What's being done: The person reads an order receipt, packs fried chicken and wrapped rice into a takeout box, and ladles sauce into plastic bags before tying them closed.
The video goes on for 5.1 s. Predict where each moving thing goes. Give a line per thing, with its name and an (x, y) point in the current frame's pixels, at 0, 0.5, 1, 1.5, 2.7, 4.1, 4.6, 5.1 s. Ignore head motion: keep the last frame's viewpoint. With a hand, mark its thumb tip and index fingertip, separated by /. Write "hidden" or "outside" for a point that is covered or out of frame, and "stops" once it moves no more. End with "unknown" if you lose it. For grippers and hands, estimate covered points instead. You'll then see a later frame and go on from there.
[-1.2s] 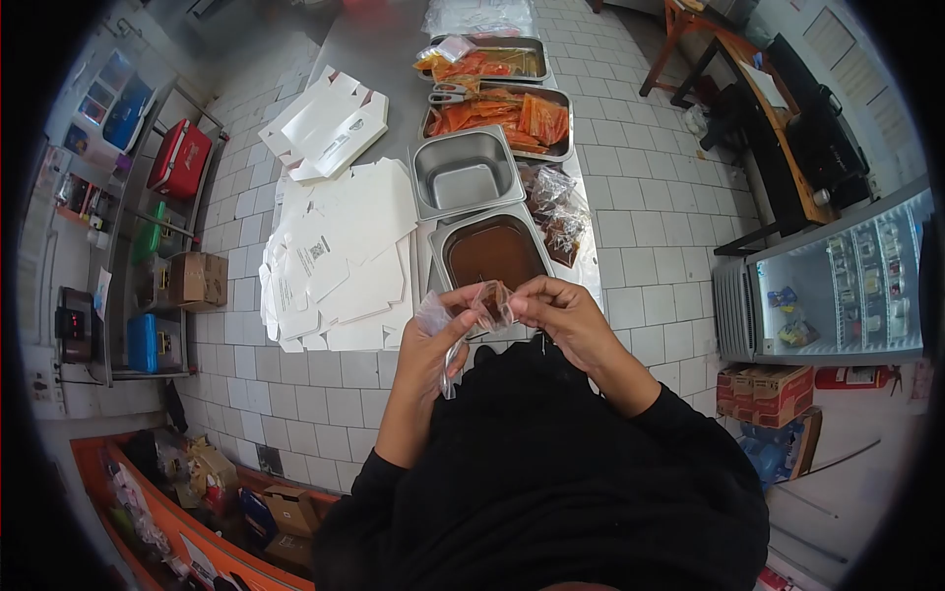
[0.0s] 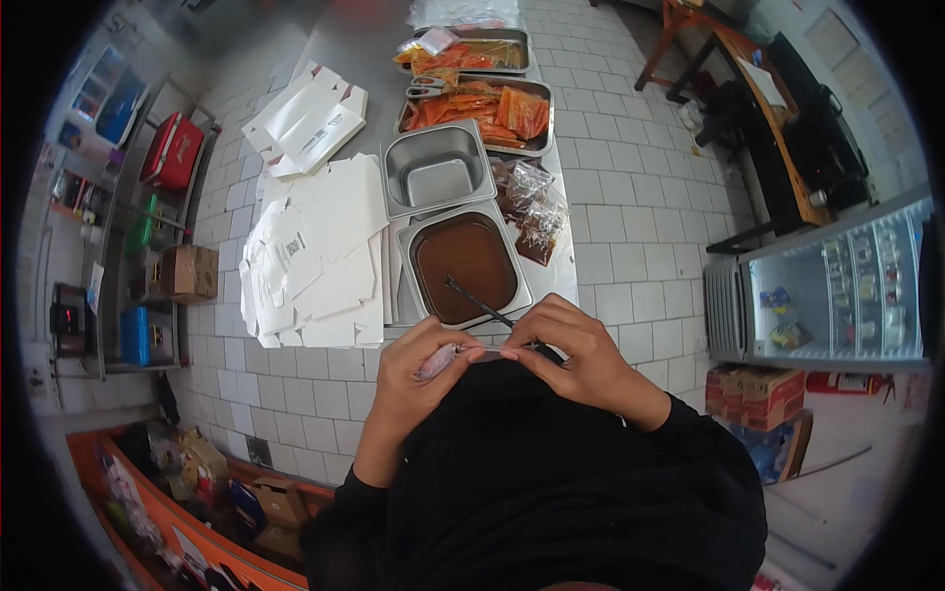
small clear plastic sauce bag: (490, 355) (565, 224) (536, 235) stops
bunch of empty clear plastic bags: (437, 362) (519, 336) (522, 347) (506, 395) (389, 428) (416, 389) (426, 338) (427, 323)
small clear plastic sauce bag: hidden hidden hidden (546, 332) (414, 397) (431, 371) (443, 316) (447, 302)
black-handled sauce ladle: (481, 304) (481, 304) (481, 304) hidden hidden (496, 291) (490, 277) (498, 283)
left hand: (480, 355)/(471, 344) (514, 298)/(511, 299) (513, 316)/(501, 313) (535, 365)/(522, 358) (407, 409)/(381, 409) (452, 379)/(417, 355) (457, 324)/(428, 310) (463, 309)/(435, 292)
right hand: (515, 355)/(518, 344) (576, 221)/(566, 210) (550, 260)/(548, 235) (549, 290)/(546, 280) (425, 408)/(414, 371) (549, 252)/(538, 264) (580, 234)/(561, 248) (580, 285)/(569, 283)

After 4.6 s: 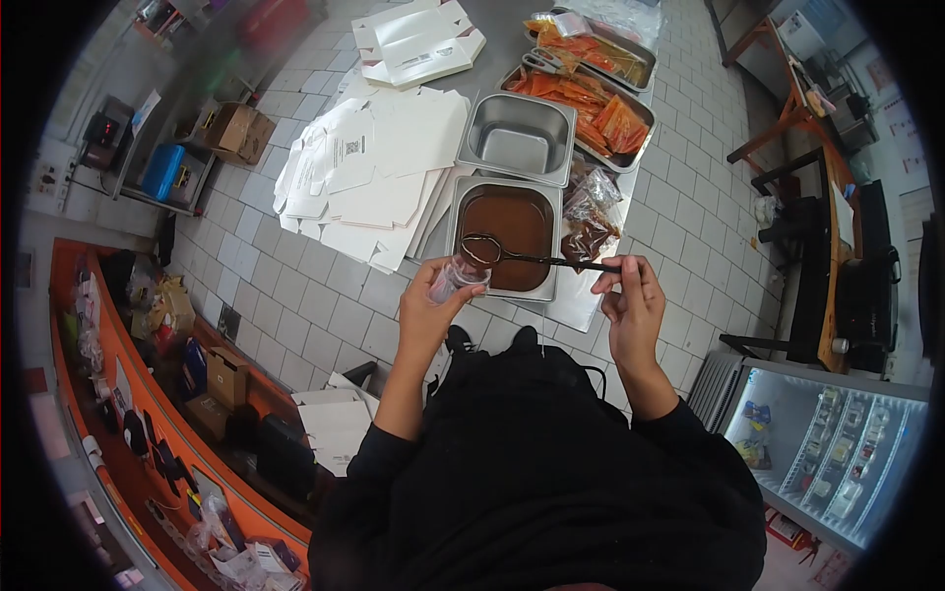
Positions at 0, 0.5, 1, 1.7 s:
bunch of empty clear plastic bags: (443, 287) (451, 273) (464, 302) (537, 359)
small clear plastic sauce bag: (468, 273) (479, 263) (503, 281) (574, 333)
black-handled sauce ladle: (532, 259) (538, 267) (532, 276) (522, 290)
left hand: (478, 287)/(456, 262) (491, 276)/(472, 248) (504, 305)/(482, 261) (555, 349)/(554, 319)
right hand: (631, 260)/(607, 265) (611, 306)/(602, 299) (539, 278)/(521, 275) (598, 328)/(603, 315)

